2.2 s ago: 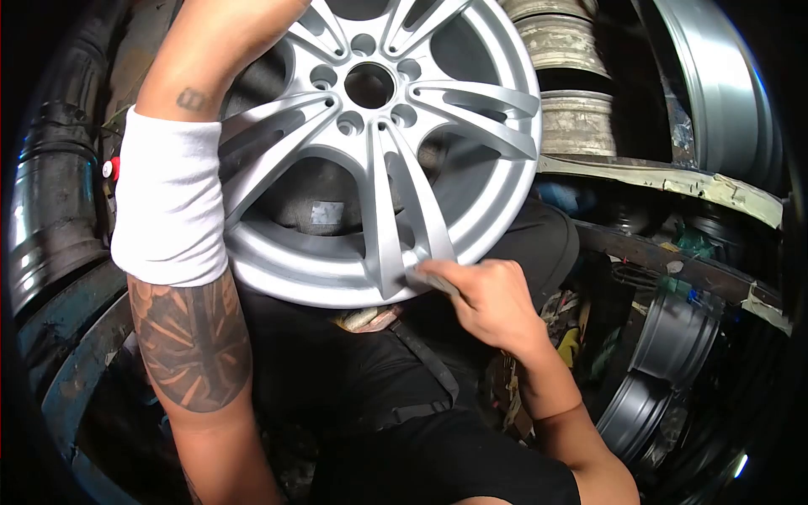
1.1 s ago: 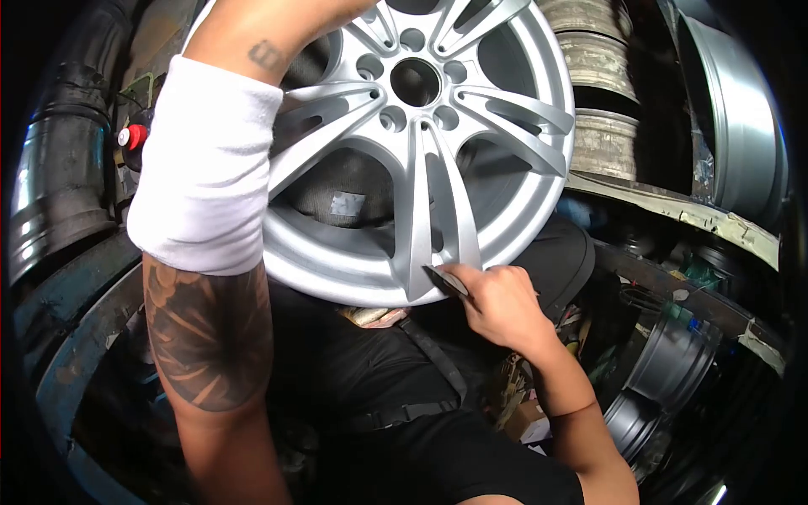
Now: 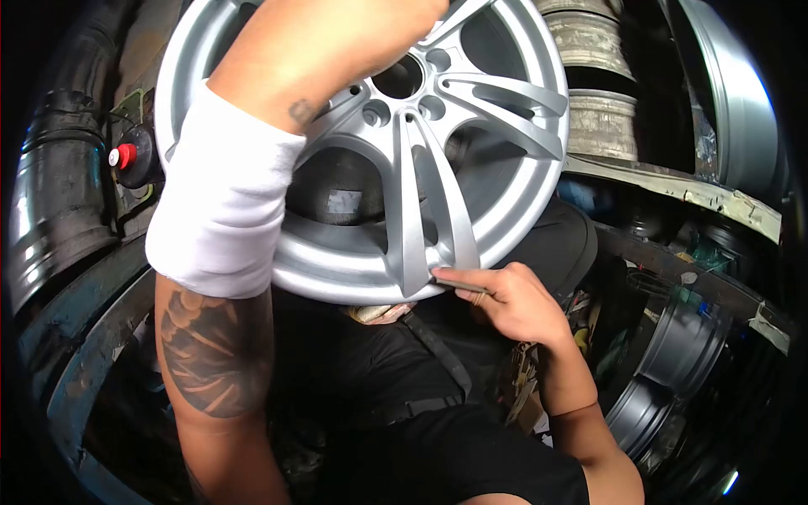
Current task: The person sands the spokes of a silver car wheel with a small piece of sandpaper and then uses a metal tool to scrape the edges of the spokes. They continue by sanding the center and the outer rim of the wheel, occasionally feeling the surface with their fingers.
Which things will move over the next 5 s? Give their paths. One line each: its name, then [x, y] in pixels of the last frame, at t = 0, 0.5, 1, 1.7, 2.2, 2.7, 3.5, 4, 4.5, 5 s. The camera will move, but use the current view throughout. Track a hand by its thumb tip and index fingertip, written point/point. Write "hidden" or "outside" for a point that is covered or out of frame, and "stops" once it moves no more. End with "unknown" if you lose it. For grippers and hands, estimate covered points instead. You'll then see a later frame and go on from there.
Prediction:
silver alloy car wheel: [391, 91] [399, 91] [398, 93] [387, 92] [380, 95] [382, 94] [374, 98] stops
small gray sandpaper piece: [462, 285] [471, 296] [468, 295] [451, 264] [453, 263] [458, 259] [492, 271] [440, 267] stops
left hand: [400, 15]/outside [391, 33]/[415, 5] [398, 31]/[404, 9] [389, 5]/outside [391, 9]/outside [398, 12]/outside [398, 19]/outside [386, 22]/outside [390, 28]/[381, 9] [389, 44]/[383, 21]
right hand: [474, 297]/[448, 277] [490, 310]/[460, 266] [491, 311]/[454, 267] [450, 277]/[454, 274] [446, 275]/[455, 280] [452, 271]/[462, 284] [482, 283]/[492, 280] [450, 278]/[460, 281] [454, 277]/[465, 281] [444, 273]/[462, 283]

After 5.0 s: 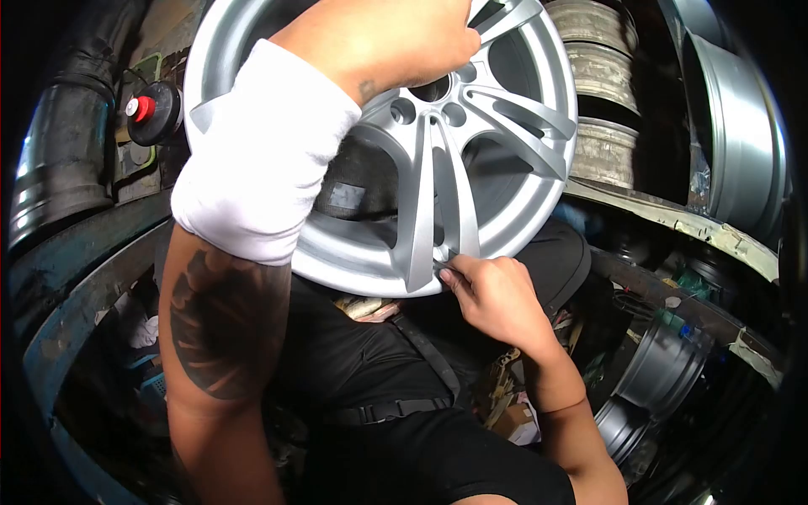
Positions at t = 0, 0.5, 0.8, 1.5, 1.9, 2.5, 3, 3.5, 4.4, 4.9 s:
silver alloy car wheel: [419, 96] [426, 96] [426, 96] [430, 88] [429, 90] [432, 93] [464, 98] [438, 89] [427, 92] [411, 94]
small gray sandpaper piece: [443, 264] [537, 212] [468, 155] hidden hidden hidden hidden hidden hidden hidden
gray sandpaper with yellow backing: hidden hidden hidden [313, 54] [305, 34] outside outside outside [142, 73] [202, 20]
left hand: [441, 47]/[438, 25] [460, 53]/[441, 48] [429, 67]/[421, 43] [334, 143]/[355, 39] [317, 125]/[352, 13] [328, 12]/outside outside [241, 28]/outside [218, 158]/[150, 58] [232, 142]/[229, 5]
right hand: [449, 272]/[465, 283] [537, 224]/[521, 218] [468, 166]/[472, 152] [516, 84]/[518, 96] [496, 88]/[504, 113] [457, 219]/[470, 172] [401, 294]/[384, 260] [335, 296]/[301, 232] [390, 279]/[368, 239] [509, 112]/[501, 92]

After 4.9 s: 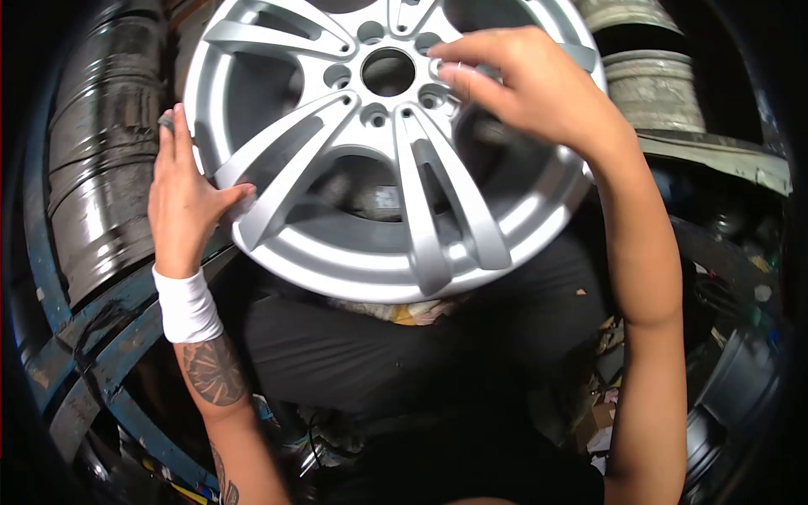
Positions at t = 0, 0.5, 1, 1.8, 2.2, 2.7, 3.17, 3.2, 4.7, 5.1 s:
silver alloy car wheel: [389, 88] [389, 87] [389, 88] [391, 87] [394, 85] [392, 84] [402, 71] stops
gray sandpaper with yellow backing: [167, 122] [341, 168] [388, 253] [382, 236] [449, 285] [472, 292] [450, 85] [442, 78] [405, 41] [389, 43]
left hand: [236, 188]/[177, 104] [338, 225]/[361, 177] [384, 294]/[389, 267] [373, 286]/[390, 261] [429, 319]/[455, 301] [448, 335]/[458, 316] [436, 130]/[464, 121] [439, 124]/[462, 113] [386, 51]/[360, 40] [388, 41]/[360, 4]
right hand: [450, 74]/[442, 53] [498, 282]/[482, 265] [500, 292]/[499, 284] [499, 289]/[474, 260] [534, 244]/[537, 242] [517, 187]/[505, 167] [483, 108]/[459, 96] [479, 101]/[453, 89] [414, 70]/[411, 0] [426, 54]/[425, 24]

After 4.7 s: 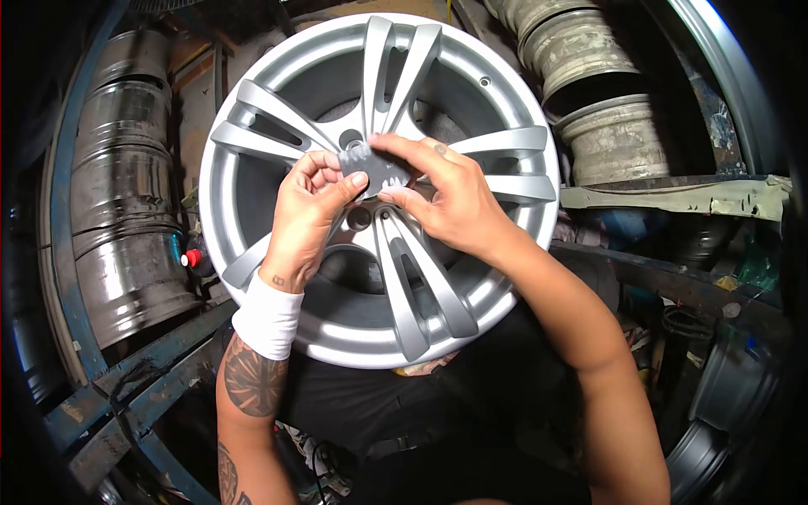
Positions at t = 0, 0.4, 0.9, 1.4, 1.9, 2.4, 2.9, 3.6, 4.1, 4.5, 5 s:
gray sandpaper with yellow backing: [374, 169] [361, 172] [376, 166] [384, 176] [392, 190] [390, 193] [393, 197] [393, 204] [395, 203] [393, 201] [385, 192]
left hand: [361, 176]/[341, 163] [361, 173]/[337, 135] [355, 173]/[345, 150] [372, 180]/[362, 155] [371, 175]/[369, 163] [368, 172]/[368, 163] [369, 170]/[374, 167] [368, 173]/[373, 174] [368, 174]/[371, 169] [369, 176]/[369, 166] [371, 185]/[355, 177]
right hand: [382, 197]/[374, 138] [390, 180]/[389, 150] [368, 200]/[371, 139] [382, 196]/[378, 162] [388, 192]/[379, 175] [388, 166]/[382, 160] [394, 167]/[385, 167] [395, 169]/[385, 173] [393, 164]/[382, 167] [392, 167]/[381, 164] [383, 166]/[381, 173]

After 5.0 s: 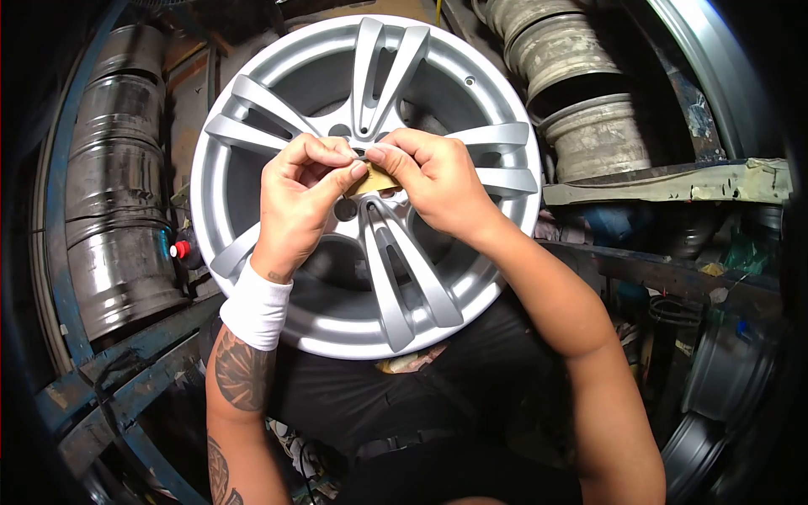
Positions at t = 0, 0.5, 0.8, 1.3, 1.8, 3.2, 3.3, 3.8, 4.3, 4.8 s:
gray sandpaper with yellow backing: [371, 177] [359, 165] [338, 154] [354, 155] [354, 152] [363, 154] [363, 152] [385, 180] [461, 277] [494, 283]
left hand: [358, 169]/[344, 161] [349, 155]/[339, 143] [347, 156]/[335, 124] [343, 152]/[326, 115] [335, 158]/[327, 125] [343, 151]/[339, 147] [346, 149]/[341, 145] [363, 175]/[367, 159] [451, 277]/[455, 267] [413, 330]/[417, 299]
right hand: [370, 152]/[368, 161] [368, 151]/[354, 151] [367, 164]/[357, 148] [364, 164]/[358, 150] [377, 164]/[361, 147] [374, 160]/[375, 152] [374, 160]/[375, 151] [392, 197]/[383, 164] [463, 299]/[460, 277] [503, 305]/[500, 285]

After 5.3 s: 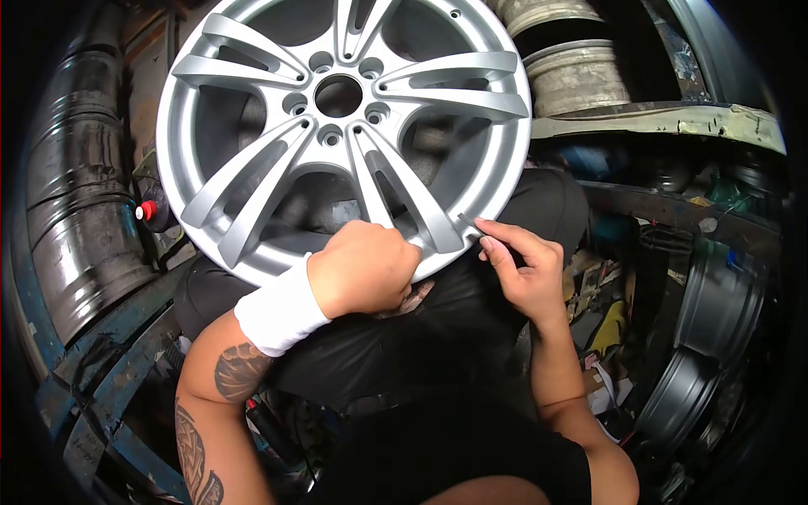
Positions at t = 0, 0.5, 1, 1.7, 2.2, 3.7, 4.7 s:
gray sandpaper with yellow backing: [468, 221] [438, 260] [435, 273] [434, 275] [438, 270] [419, 264] [420, 252]
left hand: [397, 280]/[399, 265] [342, 163]/[361, 145] [357, 184]/[374, 165] [357, 190]/[378, 156] [356, 194]/[373, 172] [366, 189]/[378, 182] [368, 196]/[380, 189]
right hand: [485, 241]/[479, 221] [437, 265]/[438, 259] [426, 276]/[431, 271] [427, 278]/[431, 270] [435, 273]/[435, 266] [426, 274]/[431, 275] [431, 262]/[429, 258]

